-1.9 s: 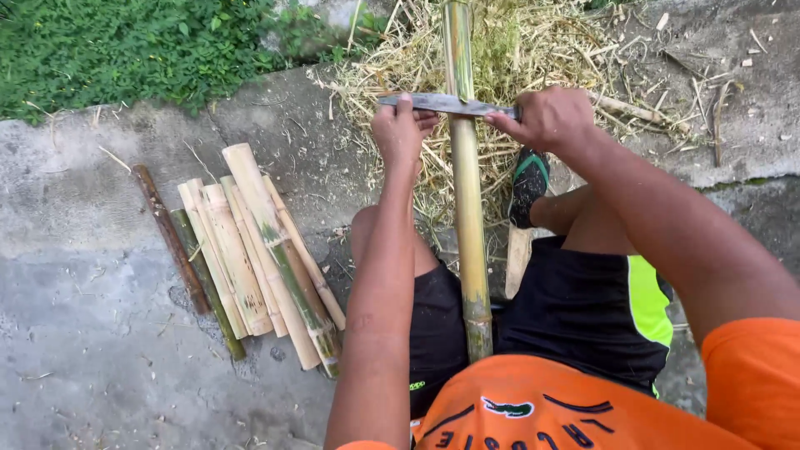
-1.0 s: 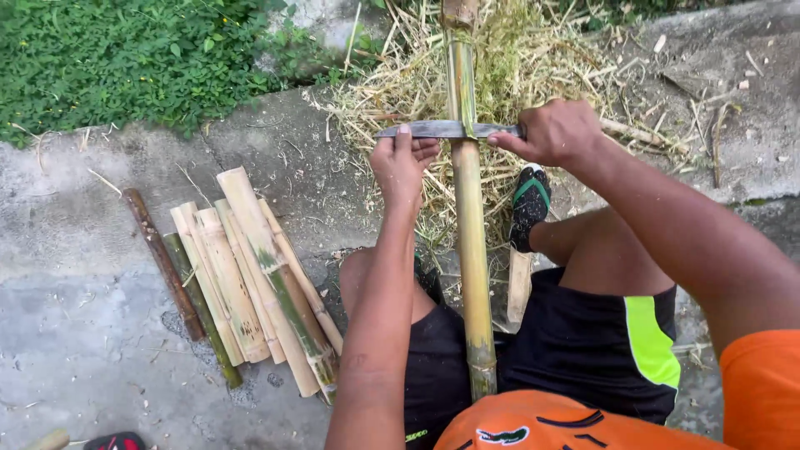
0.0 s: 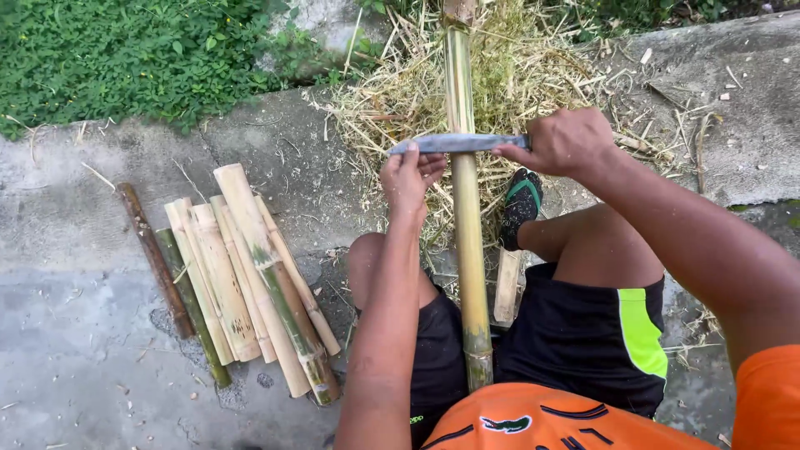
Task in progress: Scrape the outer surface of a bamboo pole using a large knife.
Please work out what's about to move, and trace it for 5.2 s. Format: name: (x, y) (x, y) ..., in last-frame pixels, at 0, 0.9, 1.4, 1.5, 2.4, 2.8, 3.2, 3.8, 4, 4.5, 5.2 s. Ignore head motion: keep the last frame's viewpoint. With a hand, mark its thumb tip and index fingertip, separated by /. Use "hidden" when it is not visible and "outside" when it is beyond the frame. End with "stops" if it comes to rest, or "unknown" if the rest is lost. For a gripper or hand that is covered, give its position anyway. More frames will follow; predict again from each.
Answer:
large knife: (478, 143) (464, 70) (478, 146) (484, 156) (454, 27) (496, 106) (499, 154) (501, 160) (515, 170) (522, 174) (568, 207)
long bamboo pole: (468, 206) (468, 206) (468, 206) (468, 206) (468, 206) (491, 194) (483, 230) (489, 234) (489, 232) (486, 250) (495, 266)
left hand: (411, 145)/(426, 146) (399, 72)/(413, 74) (412, 145)/(424, 139) (419, 163)/(431, 162) (387, 27)/(399, 31) (525, 232)/(479, 204) (508, 249)/(471, 235) (519, 252)/(482, 238) (516, 259)/(479, 243) (508, 271)/(477, 257) (510, 254)/(494, 250)
right hand: (500, 153)/(555, 159) (489, 81)/(546, 85) (502, 148)/(556, 161) (504, 165)/(565, 168) (477, 56)/(528, 64) (524, 133)/(560, 162) (517, 180)/(541, 207) (521, 180)/(531, 206) (542, 195)/(544, 213) (550, 207)/(549, 229) (580, 231)/(568, 255)

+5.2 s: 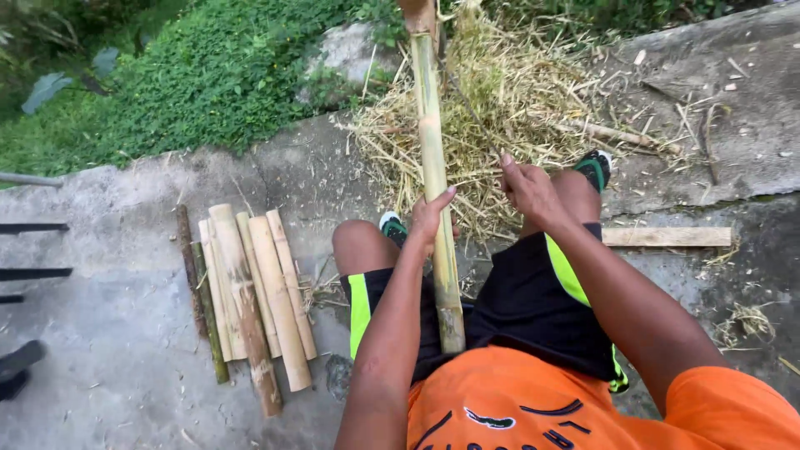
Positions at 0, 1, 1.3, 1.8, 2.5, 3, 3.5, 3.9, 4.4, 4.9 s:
large knife: (498, 140) (452, 125) (443, 115) (442, 93) (425, 65) (422, 57) (432, 67) (429, 81) (424, 36) (438, 97)
long bamboo pole: (436, 190) (425, 156) stops
left hand: (453, 186)/(447, 192) (395, 124)/(410, 132) (385, 110)/(401, 109) (391, 107)/(402, 110) (372, 70)/(386, 70) (370, 59)/(382, 59) (382, 74)/(396, 76) (379, 86)/(392, 87) (370, 36)/(383, 37) (390, 114)/(403, 112)
right hand: (506, 156)/(507, 189) (459, 132)/(511, 143) (457, 117)/(510, 125) (450, 104)/(504, 107) (445, 71)/(495, 74) (440, 68)/(488, 75) (438, 72)/(490, 76) (443, 84)/(495, 88) (443, 38)/(492, 43) (449, 99)/(505, 96)

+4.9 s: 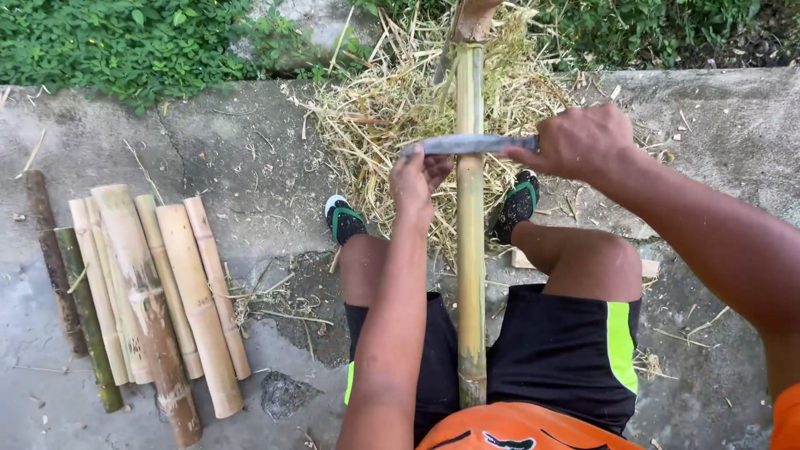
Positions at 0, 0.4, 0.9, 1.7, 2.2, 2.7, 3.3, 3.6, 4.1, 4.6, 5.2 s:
large knife: (488, 144) (472, 73) (478, 81) (646, 194) (623, 189) (575, 156) (487, 173) (488, 151) (485, 143) (475, 123) (459, 84)
long bamboo pole: (470, 222) (470, 222) (470, 222) (475, 232) (471, 239) (473, 235) (469, 212) stops
left hand: (417, 147)/(433, 147) (402, 75)/(420, 75) (450, 138)/(422, 129) (500, 236)/(475, 224) (500, 240)/(462, 223) (489, 248)/(469, 219) (420, 142)/(433, 151) (419, 132)/(433, 137) (414, 123)/(429, 128) (412, 109)/(424, 109) (394, 68)/(406, 72)
right hand: (507, 155)/(573, 164) (492, 87)/(551, 96) (497, 118)/(533, 136) (599, 237)/(595, 256) (585, 224)/(580, 240) (558, 212)/(569, 219) (517, 194)/(543, 202) (515, 165)/(548, 180) (508, 158)/(549, 166) (505, 145)/(544, 157) (487, 101)/(527, 122)

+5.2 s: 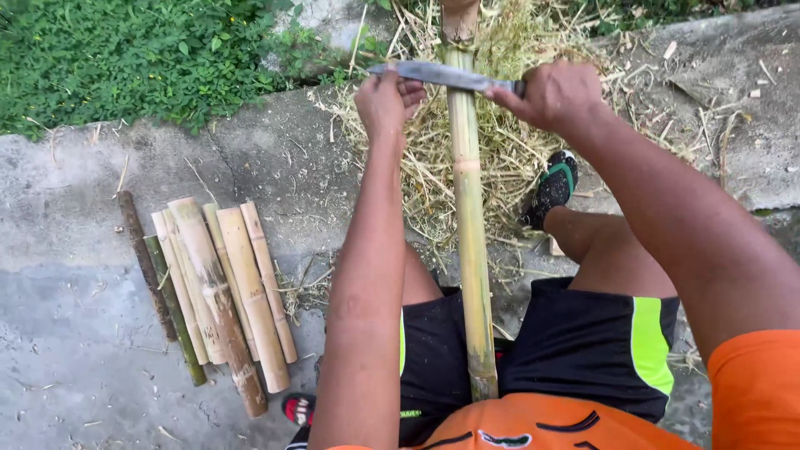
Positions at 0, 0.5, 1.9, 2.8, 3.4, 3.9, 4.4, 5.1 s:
large knife: (462, 79) (490, 119) (486, 151) (476, 168) (476, 93) (485, 101) (480, 105) (486, 146)
left hand: (392, 70)/(406, 71) (412, 113)/(429, 116) (425, 132)/(438, 140) (410, 150)/(422, 153) (407, 78)/(421, 81) (416, 76)/(431, 81) (407, 94)/(425, 93) (413, 143)/(430, 149)
right hand: (494, 95)/(543, 112) (520, 137)/(579, 146) (510, 171)/(542, 181) (502, 177)/(538, 185) (500, 120)/(541, 126) (509, 123)/(547, 142) (504, 122)/(559, 136) (516, 158)/(583, 168)

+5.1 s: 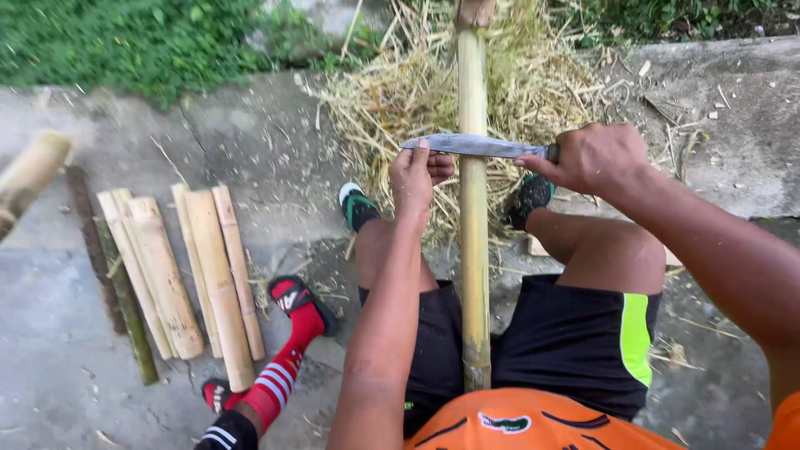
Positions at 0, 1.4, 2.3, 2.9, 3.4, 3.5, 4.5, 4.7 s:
large knife: (494, 148) (494, 120) (492, 98) (479, 96) (490, 98) (491, 90) (501, 50) (505, 99)
left hand: (421, 143)/(437, 149) (505, 192)/(490, 186) (421, 77)/(440, 92) (409, 73)/(425, 88) (417, 85)/(441, 98) (419, 78)/(441, 90) (430, 36)/(450, 46) (436, 89)/(454, 97)
right hand: (524, 160)/(589, 172) (517, 143)/(564, 165) (525, 120)/(574, 132) (513, 117)/(570, 132) (521, 112)/(577, 125) (519, 107)/(573, 119) (536, 72)/(588, 87) (534, 113)/(582, 123)

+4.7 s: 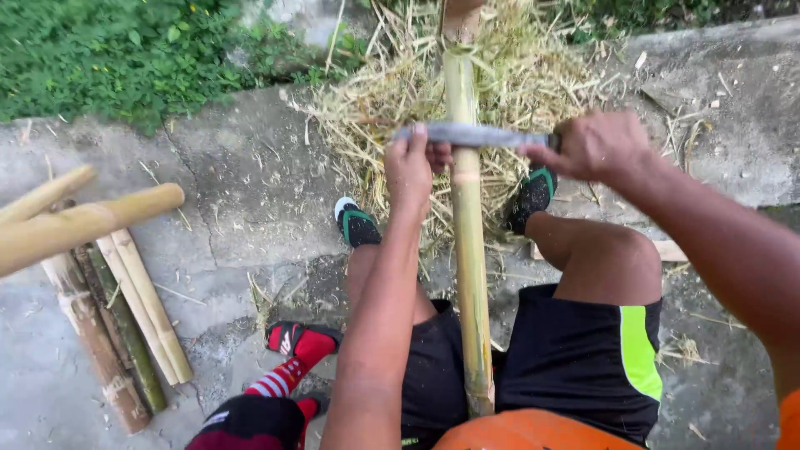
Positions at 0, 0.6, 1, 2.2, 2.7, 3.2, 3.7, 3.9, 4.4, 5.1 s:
large knife: (490, 136) (474, 61) (485, 146) (485, 148) (489, 137) (493, 163) (475, 102) (486, 163) (472, 79) (484, 167)
left hand: (418, 128)/(437, 135) (397, 55)/(421, 62) (410, 139)/(427, 142) (496, 219)/(480, 206) (418, 119)/(439, 139) (419, 153)/(436, 163) (404, 85)/(423, 98) (413, 152)/(429, 159) (393, 66)/(419, 77) (424, 159)/(440, 170)
right hand: (521, 151)/(569, 157) (512, 86)/(567, 95) (517, 166)/(574, 177) (510, 171)/(561, 178) (523, 158)/(578, 174) (524, 186)/(580, 193) (505, 119)/(558, 140) (520, 179)/(583, 186) (500, 98)/(549, 102) (512, 184)/(554, 192)

